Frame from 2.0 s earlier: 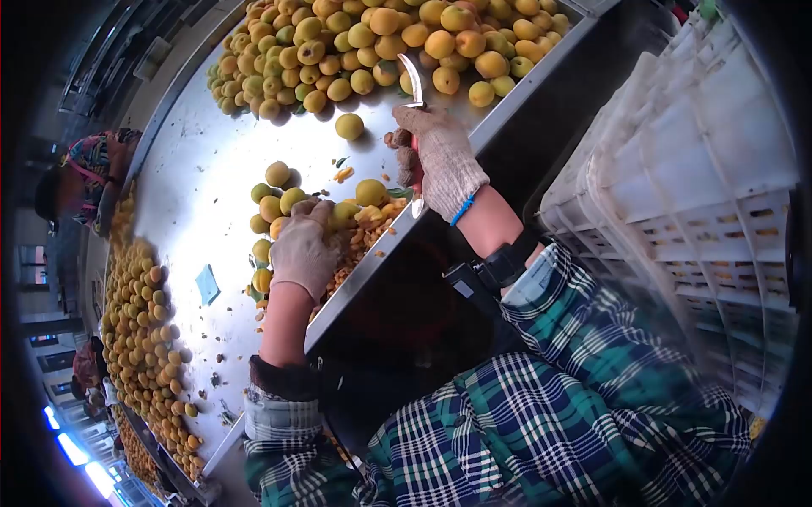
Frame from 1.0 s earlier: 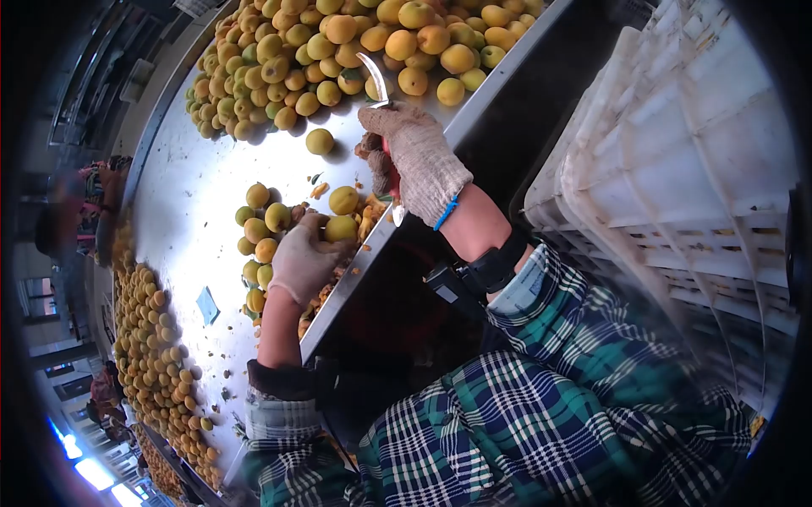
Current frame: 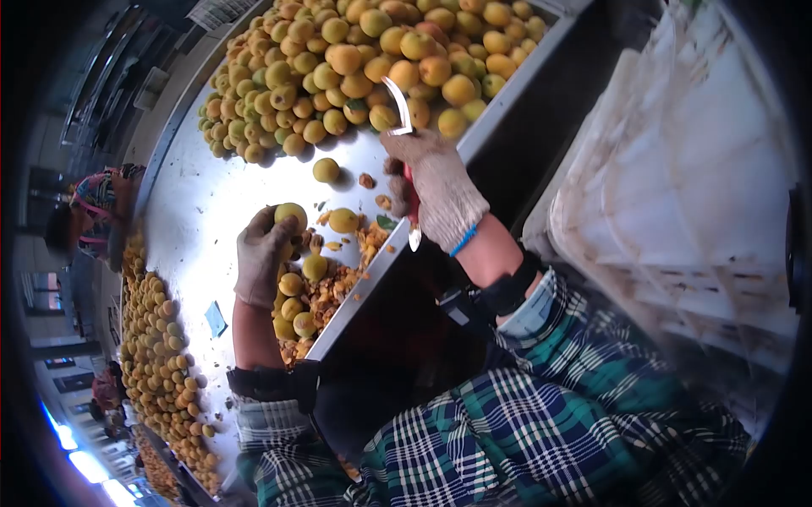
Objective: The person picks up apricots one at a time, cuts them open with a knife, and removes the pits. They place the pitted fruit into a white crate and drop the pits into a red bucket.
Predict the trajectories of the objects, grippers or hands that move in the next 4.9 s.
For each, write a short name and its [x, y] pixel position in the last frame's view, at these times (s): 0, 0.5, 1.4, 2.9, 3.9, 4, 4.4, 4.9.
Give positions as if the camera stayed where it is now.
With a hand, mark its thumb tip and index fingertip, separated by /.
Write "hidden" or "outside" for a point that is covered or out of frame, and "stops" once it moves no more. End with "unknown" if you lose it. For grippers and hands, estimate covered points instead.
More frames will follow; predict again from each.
curved knife with red handle: [407, 162] [400, 187] [407, 205] [393, 224] stops
yellow-green apricot: [291, 218] [348, 169] [342, 504] hidden hidden hidden hidden hidden
small yellow-green apricot: hidden hidden [258, 316] [261, 298] [268, 299] [269, 299] [238, 309] [259, 298]
left hand: [296, 220]/[296, 210] [354, 177]/[344, 163] [337, 499]/[337, 498] [278, 306]/[256, 286] [281, 300]/[265, 291] [280, 300]/[268, 291] [226, 291]/[232, 278] [263, 265]/[261, 276]
right hand: [386, 142]/[394, 148] [379, 164]/[377, 166] [378, 188]/[391, 199] [370, 203]/[377, 211] [368, 207]/[373, 210] [371, 205]/[375, 210] [368, 211]/[375, 214] [364, 203]/[369, 210]

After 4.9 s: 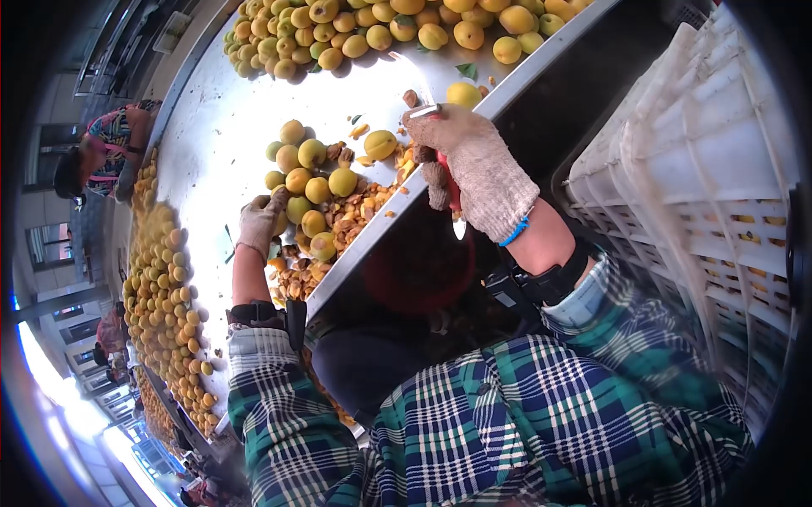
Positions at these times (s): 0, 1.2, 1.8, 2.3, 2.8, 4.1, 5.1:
curved knife with red handle: [440, 150] [465, 123] [484, 105] [472, 102] [464, 117] [434, 127] [458, 105]
small yellow-green apricot: [277, 224] [354, 436] hidden hidden hidden hidden hidden
green apricot with red blush: [324, 247] [324, 247] [324, 247] [329, 188] hidden hidden hidden
large yellow apricot: [313, 223] [313, 223] [313, 223] [313, 223] [313, 223] [389, 130] [421, 115]
small green apricot: hidden hidden [316, 145] [316, 145] [316, 145] [316, 145] [305, 126]
left hand: [284, 189]/[280, 201] [317, 435]/[324, 436] [248, 260]/[254, 243] [329, 164]/[316, 159] [341, 162]/[319, 160] [319, 152]/[328, 167] [314, 137]/[306, 117]
right hand: [412, 120]/[415, 130] [436, 105]/[442, 108] [476, 69]/[466, 79] [458, 70]/[454, 82] [443, 82]/[448, 100] [395, 123]/[403, 139] [425, 88]/[428, 115]

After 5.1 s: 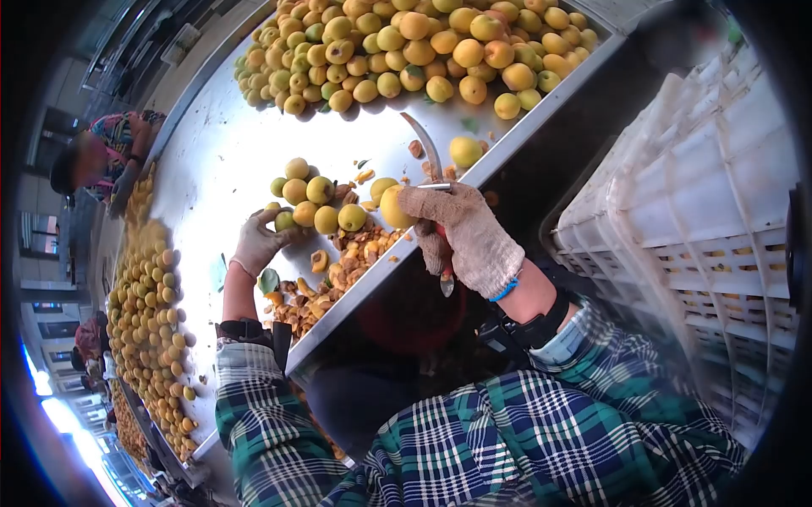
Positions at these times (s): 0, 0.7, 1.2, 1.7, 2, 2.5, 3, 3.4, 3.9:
curved knife with red handle: [439, 205] [416, 234] [489, 167] [461, 155] [455, 150] [461, 160] [454, 178] [451, 156] [455, 184]
large yellow apricot: [398, 207] [419, 165] [467, 135] [441, 172] [427, 176] [422, 184] [404, 190] [402, 184] [451, 130]
small green apricot: [285, 222] outside hidden hidden hidden hidden hidden hidden hidden
yellow-green apricot: [297, 170] [297, 170] [297, 170] [297, 170] [318, 130] [295, 162] [323, 115] [260, 262] [234, 392]
greenish apricot: [320, 190] [320, 190] [320, 190] [320, 190] [320, 190] [320, 190] [327, 148] [326, 148] [249, 410]
left hand: [296, 234]/[286, 213] outside [219, 418]/[212, 406] [325, 141]/[294, 129] [328, 128]/[307, 133] [290, 132]/[290, 140] [348, 116]/[342, 127] [338, 112]/[336, 118] [227, 394]/[234, 388]
right hand: [407, 194]/[411, 217] [385, 208]/[384, 218] [477, 132]/[454, 138] [446, 133]/[438, 153] [437, 136]/[432, 155] [438, 144]/[438, 167] [425, 165]/[432, 186] [424, 146]/[430, 166] [438, 151]/[433, 165]

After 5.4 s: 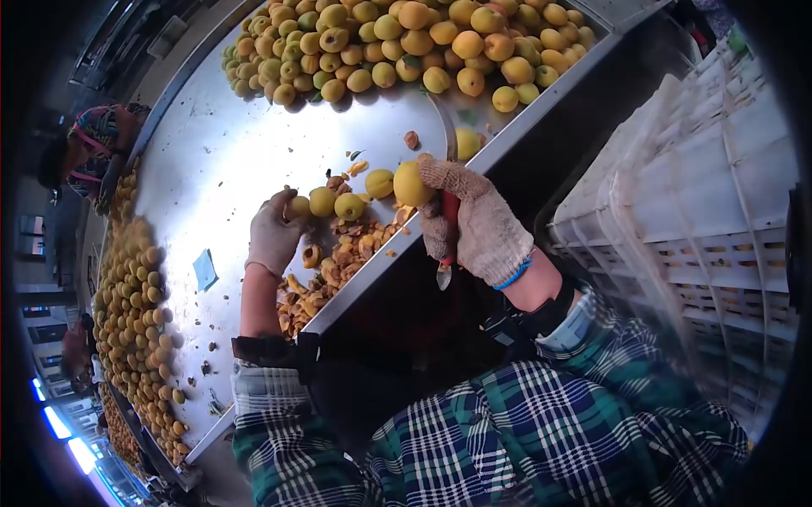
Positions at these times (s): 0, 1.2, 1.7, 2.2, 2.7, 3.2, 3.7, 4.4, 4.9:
curved knife with red handle: [450, 196] [428, 218] [409, 212] [361, 220] [386, 234] [367, 252] [363, 247] [365, 254] [349, 252]
large yellow apricot: [412, 184] [388, 224] [340, 221] [336, 222] [351, 233] [307, 244] [309, 233] [324, 228] [310, 227]
left hand: [307, 220]/[293, 192] [405, 249]/[390, 196] [325, 227]/[338, 184] [309, 208]/[344, 201] [351, 219]/[367, 219] [287, 217]/[319, 226] [262, 216]/[318, 203] [281, 215]/[325, 199] [285, 225]/[317, 199]
right hand: [429, 165]/[424, 184] [400, 210]/[400, 225] [385, 228]/[386, 173] [357, 235]/[352, 175] [372, 245]/[366, 219] [354, 289]/[382, 298] [348, 262]/[358, 241] [346, 259]/[359, 242] [335, 262]/[351, 244]

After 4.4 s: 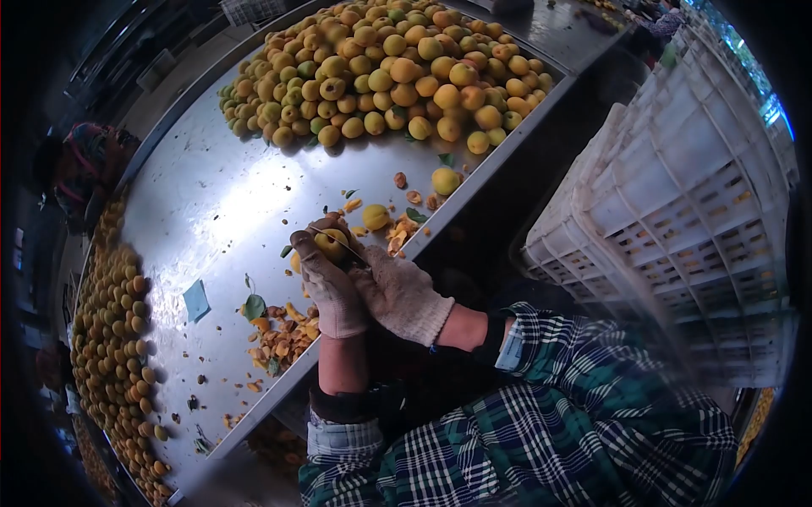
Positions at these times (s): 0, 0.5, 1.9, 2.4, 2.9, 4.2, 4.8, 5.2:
curved knife with red handle: [368, 267] [353, 267] [370, 264] hidden hidden [381, 260] [374, 256] [410, 260]
large yellow apricot: [331, 246] [319, 245] [348, 244] [341, 237] [372, 241] [371, 257] [364, 250] [384, 222]
left hand: [295, 233]/[330, 222] [300, 241]/[323, 222] [352, 227]/[359, 229] [346, 234]/[355, 219] [391, 234]/[383, 231] [385, 255]/[373, 234] [361, 245]/[372, 249] [302, 234]/[290, 220]
right hand: [353, 271]/[362, 258] [342, 275]/[354, 261] [369, 271]/[378, 253] [367, 271]/[374, 250] [392, 266]/[395, 255] [373, 277]/[367, 265] [361, 285]/[343, 234] [363, 243]/[361, 217]

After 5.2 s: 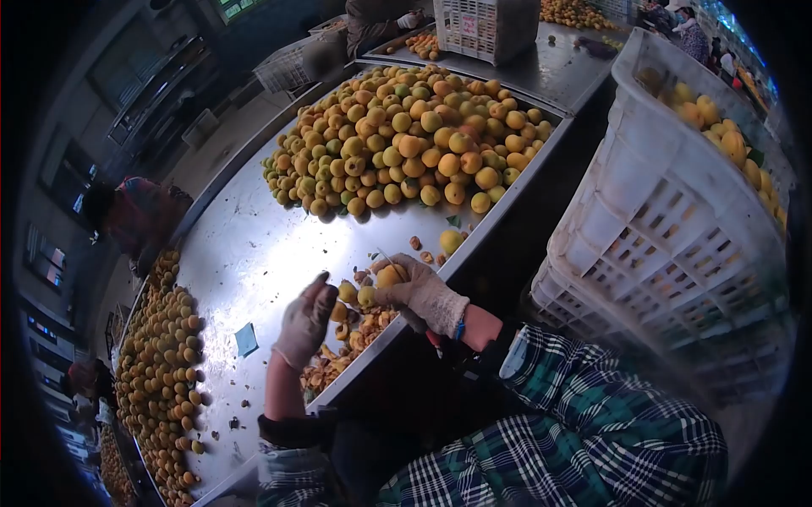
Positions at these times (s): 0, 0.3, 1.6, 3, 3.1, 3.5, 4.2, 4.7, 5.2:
curved knife with red handle: [412, 307] [424, 309] hidden hidden hidden hidden [388, 296] [402, 313] [434, 260]
large yellow apricot: [391, 279] [398, 281] [398, 283] [374, 294] [371, 294] [356, 299] [378, 287] [376, 291] [370, 305]
left hand: [328, 288]/[322, 278] [132, 219]/[137, 198] [164, 142]/[162, 129] [368, 293]/[365, 276] [370, 299]/[368, 281] [341, 298]/[362, 289] [353, 289]/[365, 280] [357, 288]/[384, 277] [358, 291]/[377, 290]
right hand: [375, 295]/[374, 275] [387, 300]/[384, 276] [390, 305]/[382, 280] [376, 307]/[369, 281] [374, 308]/[364, 279] [357, 314]/[348, 286] [371, 292]/[367, 279] [376, 298]/[374, 278] [426, 222]/[418, 215]

